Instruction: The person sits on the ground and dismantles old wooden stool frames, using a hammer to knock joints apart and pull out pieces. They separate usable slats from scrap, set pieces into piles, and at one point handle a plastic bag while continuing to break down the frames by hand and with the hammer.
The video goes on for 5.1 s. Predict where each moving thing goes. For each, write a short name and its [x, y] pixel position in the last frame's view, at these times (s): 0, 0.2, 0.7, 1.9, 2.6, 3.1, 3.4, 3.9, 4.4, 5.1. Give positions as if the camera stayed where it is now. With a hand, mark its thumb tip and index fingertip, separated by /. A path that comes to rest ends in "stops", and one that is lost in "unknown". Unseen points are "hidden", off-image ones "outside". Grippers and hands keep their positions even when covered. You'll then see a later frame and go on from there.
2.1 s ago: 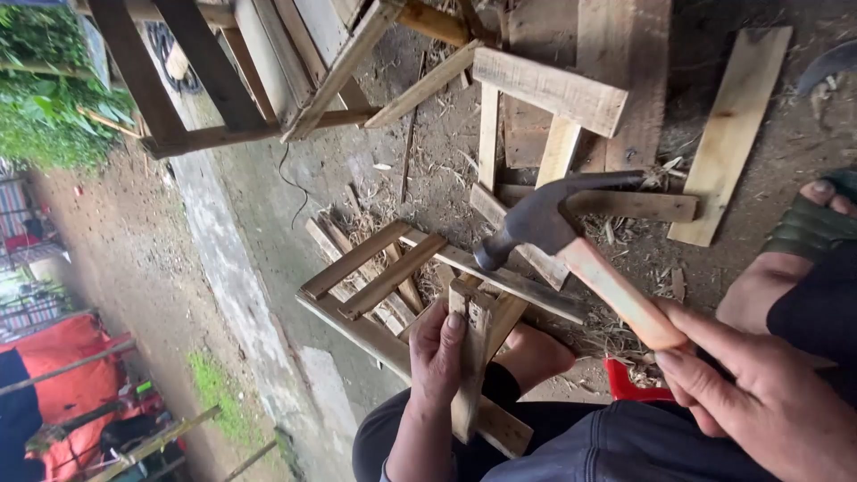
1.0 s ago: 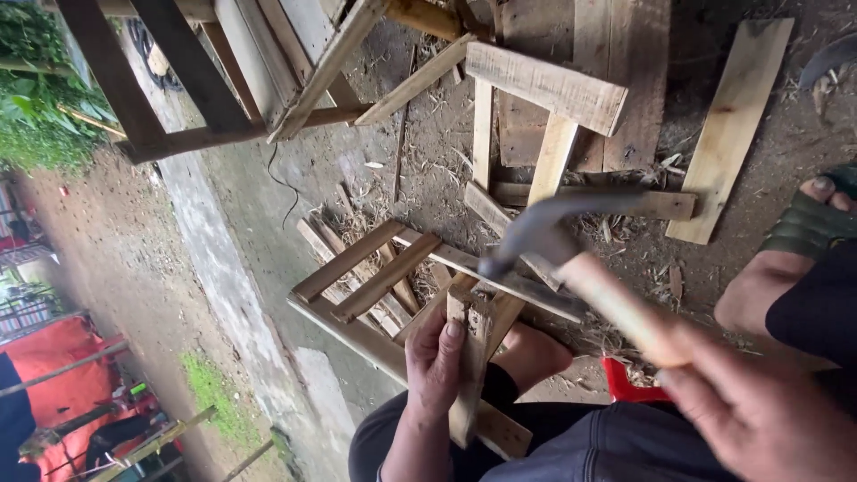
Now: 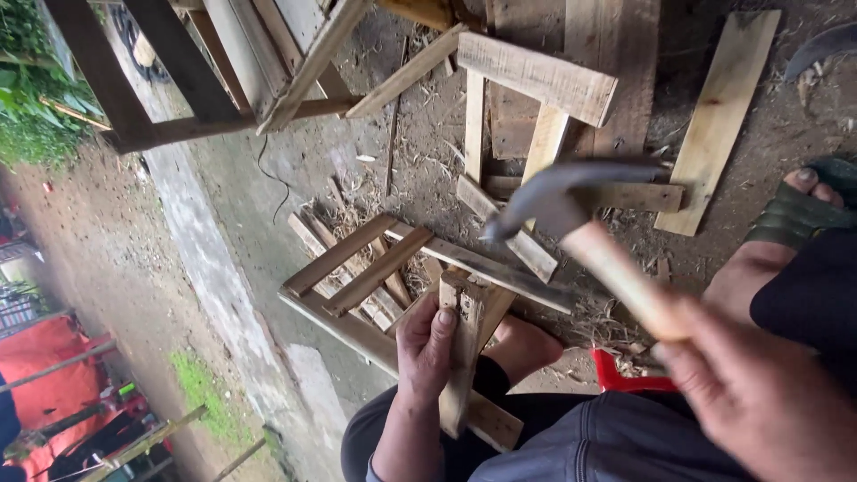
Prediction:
claw hammer with orange and black handle: [619, 276] [582, 314] [723, 177] [705, 161] [696, 164] stops
large ladder-like wooden frame with projecting slat: [407, 308] [403, 310] [377, 352] [329, 380] [346, 357] [361, 364] [397, 344] [412, 336] [420, 330] [412, 337]
small four-slat wooden frame: [520, 142] [520, 142] [520, 142] [520, 142] [485, 164] [477, 210] [475, 203] [464, 192] stops
left hand: [447, 310]/[465, 285] [444, 309]/[464, 300] [454, 307]/[470, 281] [443, 334]/[451, 307] [446, 313]/[459, 285] [459, 301]/[471, 272] [472, 275]/[483, 252] [476, 256]/[482, 238] [470, 253]/[477, 234] [483, 260]/[492, 241]
right hand: [665, 354]/[662, 300] [637, 385]/[624, 332] [688, 220]/[698, 221] [680, 179]/[695, 183] [508, 153]/[514, 131] [490, 293]/[498, 247] [518, 279]/[510, 234] [521, 272]/[514, 222] [521, 274]/[511, 219] [527, 284]/[510, 227]

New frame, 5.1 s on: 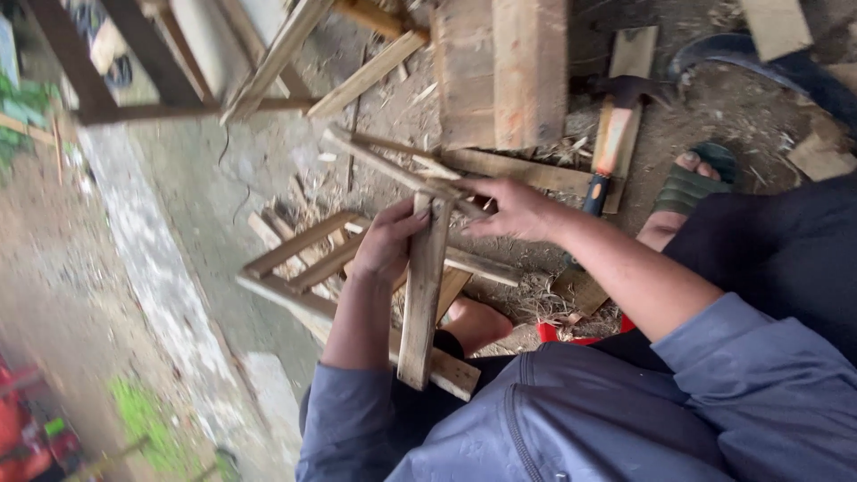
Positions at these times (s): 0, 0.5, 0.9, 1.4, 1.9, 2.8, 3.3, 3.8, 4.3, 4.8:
large ladder-like wooden frame with projecting slat: [368, 287] [335, 312] [335, 306] [366, 281] [379, 272] [383, 264] [366, 266] [378, 267] [371, 266] [374, 240]
small four-slat wooden frame: [415, 171] [375, 231] [397, 228] [443, 196] [463, 191] [468, 176] [442, 188] [459, 187] [448, 187] [447, 157]
left hand: [429, 216]/[437, 202] [437, 222]/[439, 217] [456, 232]/[461, 227] [476, 238]/[478, 233] [475, 237]/[480, 232] [478, 230]/[451, 215] [475, 233]/[472, 193] [478, 253]/[473, 192] [464, 229]/[466, 199] [469, 198]/[477, 187]
right hand: [466, 234]/[452, 189] [470, 247]/[453, 198] [499, 259]/[488, 207] [514, 255]/[500, 204] [515, 251]/[500, 201] [518, 242]/[505, 191] [506, 243]/[495, 196] [506, 246]/[493, 198] [505, 238]/[488, 193] [504, 220]/[502, 183]

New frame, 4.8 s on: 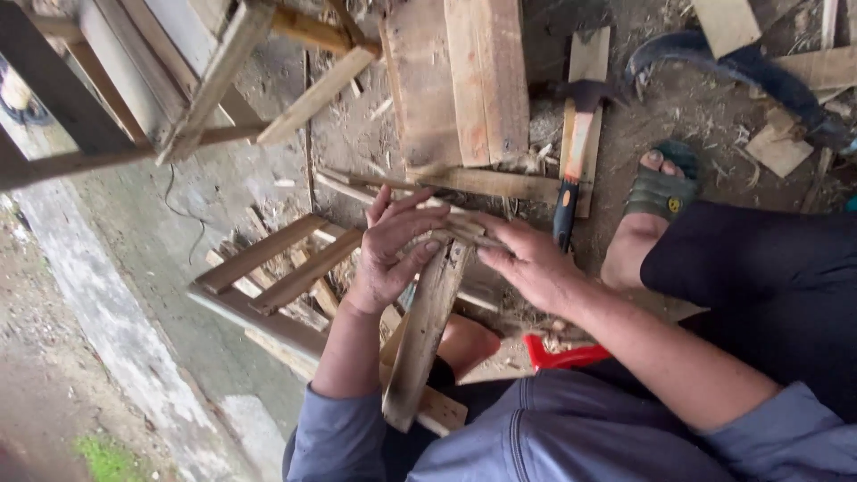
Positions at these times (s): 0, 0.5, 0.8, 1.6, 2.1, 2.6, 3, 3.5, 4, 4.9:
claw hammer with orange and black handle: [574, 155] [574, 155] [574, 155] [575, 174] [580, 161] [632, 242] [578, 278] [573, 286] [586, 304] [582, 309]
large ladder-like wooden frame with projecting slat: [343, 300] [360, 310] [362, 308] [291, 369] [266, 379] [285, 375] [284, 383] [290, 379] [295, 376] [297, 363]
small four-slat wooden frame: [415, 212] [431, 220] [434, 219] [400, 265] [384, 265] [393, 261] [391, 271] [396, 268] [399, 266] [408, 251]
left hand: [443, 242]/[450, 228] [449, 248]/[452, 237] [449, 241]/[450, 239] [425, 257]/[420, 265] [415, 265]/[409, 269] [428, 255]/[425, 255] [425, 261]/[422, 266] [432, 257]/[429, 260] [430, 249]/[428, 256] [452, 247]/[450, 256]
right hand: [482, 257]/[475, 216] [479, 261]/[471, 223] [476, 257]/[471, 217] [556, 204]/[573, 210] [555, 204]/[560, 202] [649, 354]/[660, 300] [612, 374]/[596, 320] [603, 377]/[586, 336] [608, 386]/[592, 359] [605, 394]/[591, 364]

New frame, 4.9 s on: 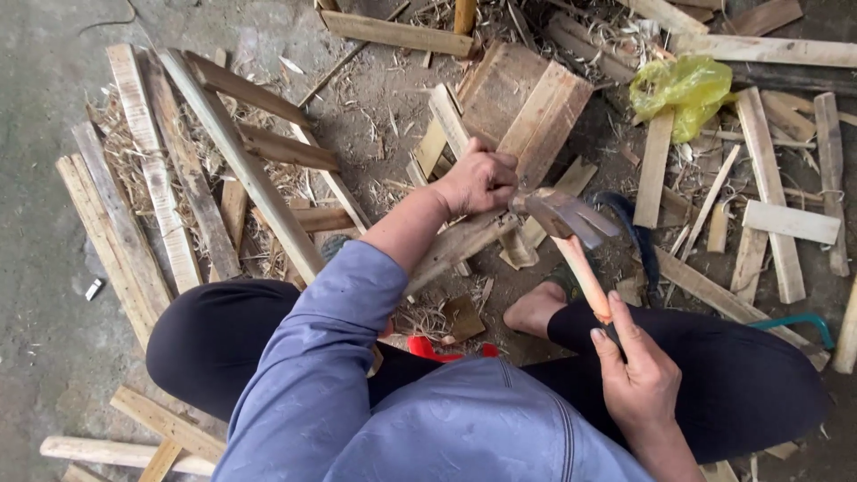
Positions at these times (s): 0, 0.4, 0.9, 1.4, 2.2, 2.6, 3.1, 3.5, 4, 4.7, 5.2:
claw hammer with orange and black handle: [587, 281] [601, 287] [581, 294] [500, 294] [560, 296] [607, 275] [553, 182] [512, 193] [532, 185] [514, 194] [518, 189]
large ladder-like wooden frame with projecting slat: [297, 195] [301, 194] [309, 201] [313, 197] [318, 197] [328, 200] [448, 159] [473, 150] [427, 168] [374, 183] [342, 189]
small four-slat wooden frame: [471, 177] [471, 174] [467, 178] [471, 179] [472, 179] [479, 179] [514, 170] [479, 177] [507, 161] [488, 168] [484, 170]
left hand: [514, 194]/[501, 202] [510, 191]/[505, 198] [511, 188]/[496, 191] [510, 189]/[498, 193] [512, 186]/[501, 188] [512, 180]/[513, 189] [550, 170]/[546, 177] [512, 179]/[499, 172] [518, 203]/[505, 204] [523, 207]/[505, 211] [525, 189]/[515, 194]
right hand: [600, 331]/[617, 299] [617, 338]/[634, 306] [582, 336]/[584, 306] [508, 319]/[501, 304] [565, 335]/[567, 313] [610, 330]/[615, 295] [531, 246]/[539, 214] [514, 256]/[511, 233] [530, 247]/[535, 211] [522, 274]/[520, 227] [532, 270]/[523, 222]

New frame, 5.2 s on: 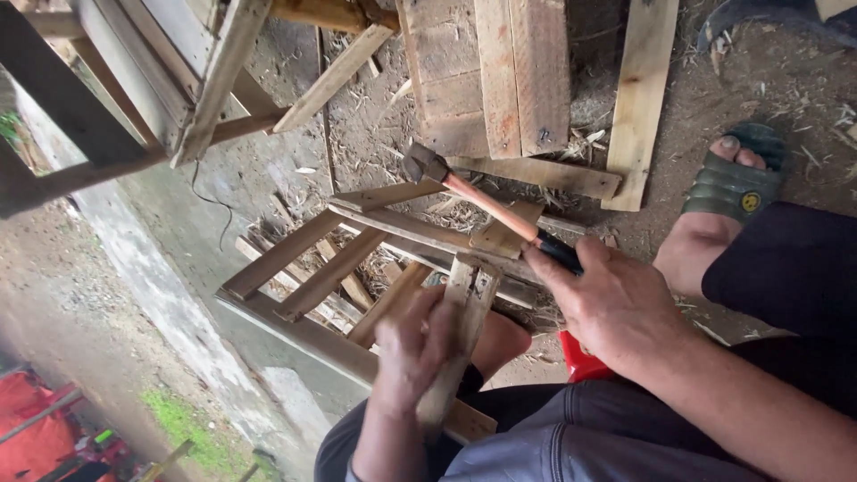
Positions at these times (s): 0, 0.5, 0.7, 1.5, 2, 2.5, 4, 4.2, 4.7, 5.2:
claw hammer with orange and black handle: [501, 214] [473, 239] [445, 282] [423, 345] [399, 382] [399, 391] outside outside outside outside
small four-slat wooden frame: [442, 233] [458, 226] [458, 215] [476, 194] [475, 187] [471, 187] [477, 193] [479, 189] [477, 192] [473, 194]
left hand: [447, 302]/[452, 297] [421, 268]/[433, 259] [430, 271]/[437, 263] [441, 282]/[444, 260] [439, 286]/[438, 278] [435, 281]/[437, 270] [434, 292]/[440, 275] [437, 286]/[442, 271] [437, 291]/[440, 278] [437, 291]/[434, 281]
right hand: [574, 310]/[529, 253] [539, 287]/[517, 254] [533, 300]/[513, 266] [546, 305]/[530, 268] [543, 315]/[524, 279] [542, 321]/[522, 293] outside [641, 476]/[607, 452] outside/[610, 464] [651, 479]/[614, 462]

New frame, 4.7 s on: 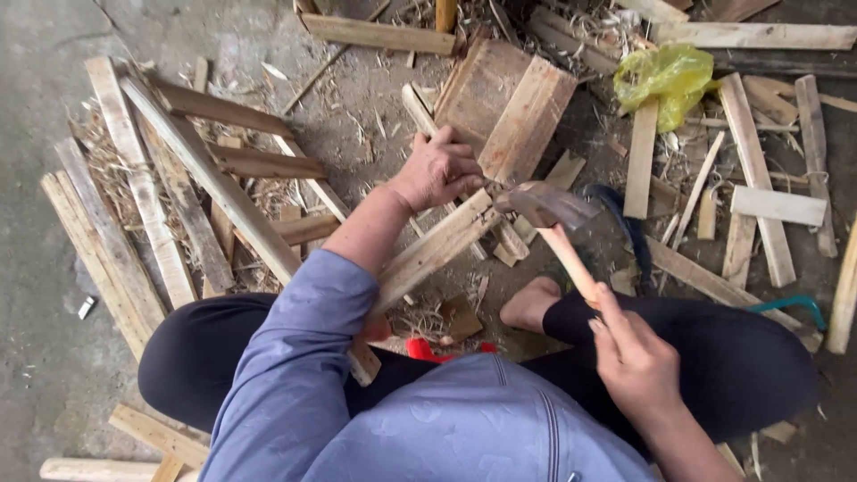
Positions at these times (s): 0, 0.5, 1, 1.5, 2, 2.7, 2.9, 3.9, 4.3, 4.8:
claw hammer with orange and black handle: [573, 265] [588, 258] [608, 258] [636, 259] [592, 215] [531, 227] [516, 247] stops
large ladder-like wooden frame with projecting slat: [284, 209] [284, 209] [284, 209] [284, 209] [284, 209] [284, 209] [284, 209] [263, 220] [176, 177] [111, 160]
small four-slat wooden frame: [463, 177] [460, 176] [460, 177] [463, 180] [447, 178] [459, 174] [459, 174] [456, 183] [425, 137] [410, 103]
left hand: [482, 186]/[479, 183] [484, 185]/[473, 183] [484, 184]/[478, 184] [487, 184]/[479, 185] [486, 175]/[488, 164] [144, 120]/[145, 119] [133, 119]/[135, 115] [174, 147]/[194, 169] [48, 155]/[73, 165] [96, 225]/[100, 245]
right hand: [600, 321]/[603, 288] [605, 315]/[612, 281] [608, 313]/[619, 277] [610, 300]/[622, 258] [549, 225]/[554, 218] [524, 244]/[526, 250] [562, 190]/[563, 190] [444, 93]/[425, 138] [449, 50]/[416, 108] [434, 107]/[423, 135]

